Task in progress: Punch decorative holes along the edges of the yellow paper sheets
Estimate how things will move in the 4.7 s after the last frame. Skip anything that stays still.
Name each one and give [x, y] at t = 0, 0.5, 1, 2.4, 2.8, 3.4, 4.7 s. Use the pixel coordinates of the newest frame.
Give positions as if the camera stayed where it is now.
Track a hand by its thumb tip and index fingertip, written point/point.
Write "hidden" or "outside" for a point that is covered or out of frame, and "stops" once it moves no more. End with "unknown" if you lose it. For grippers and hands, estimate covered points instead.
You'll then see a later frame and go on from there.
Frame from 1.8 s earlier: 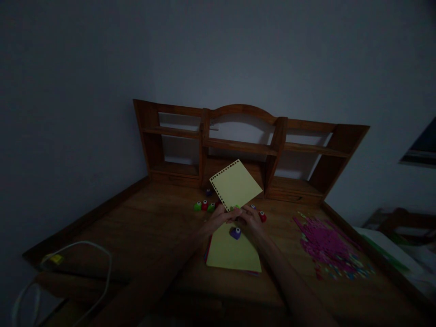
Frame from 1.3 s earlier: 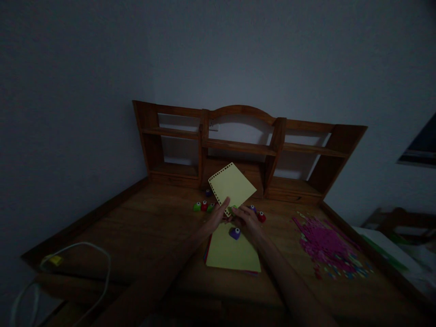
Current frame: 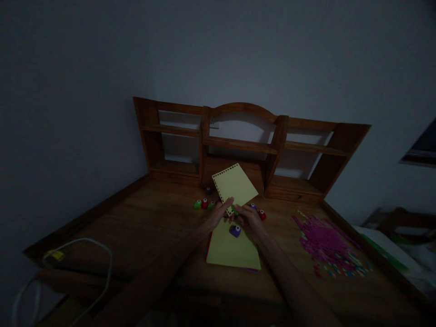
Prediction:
green craft punch: [235, 212] [236, 210] [236, 208] [235, 207] [241, 205] [253, 212] hidden
left hand: [234, 200]/[235, 210] [240, 209]/[237, 213] [231, 198]/[232, 208] [230, 195]/[233, 204] unknown
right hand: [236, 207]/[237, 215] [235, 208]/[236, 212] [238, 203]/[236, 212] [237, 203]/[235, 210] [245, 199]/[239, 205] [251, 204]/[252, 208] [245, 201]/[244, 204]

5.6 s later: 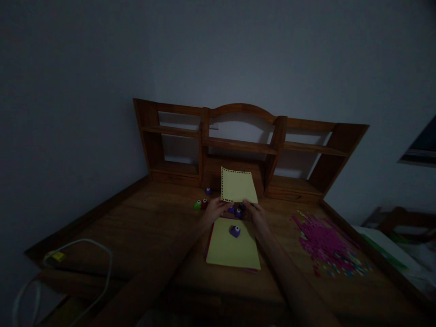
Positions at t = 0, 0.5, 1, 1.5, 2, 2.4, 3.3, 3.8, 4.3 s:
yellow paper sheet with punched edges: [238, 186] [237, 185] [211, 173] [214, 178] [211, 178] [213, 179] [225, 181] [228, 183] [229, 182]
purple craft punch: [239, 212] [239, 212] [239, 212] [239, 212] [239, 212] [239, 211] [242, 202] [238, 205] [238, 205]
right hand: [245, 201]/[244, 202] [244, 202]/[243, 203] [250, 203]/[244, 205] [243, 209]/[242, 205] [246, 212]/[244, 209] [239, 214]/[239, 209] [240, 205]/[244, 200] [235, 209]/[238, 204] [235, 208]/[241, 206]

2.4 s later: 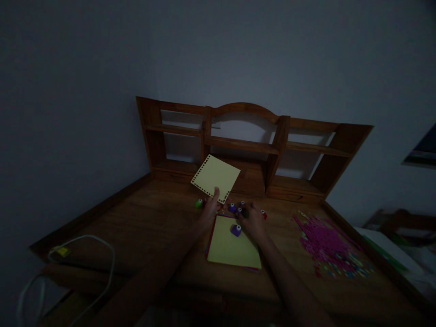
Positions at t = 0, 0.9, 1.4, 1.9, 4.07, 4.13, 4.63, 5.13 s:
yellow paper sheet with punched edges: [215, 178] [226, 180] [229, 182] [231, 181] hidden [239, 190] [238, 192] [235, 191]
purple craft punch: [240, 211] [243, 201] [239, 204] [240, 204] [238, 210] stops
left hand: [218, 188]/[228, 196] [229, 196]/[229, 201] [232, 198]/[231, 200] [232, 198]/[231, 197] unknown
right hand: [241, 213]/[240, 208] [242, 204]/[246, 199] [236, 208]/[240, 204] [237, 207]/[243, 205] [239, 206]/[236, 209] stops

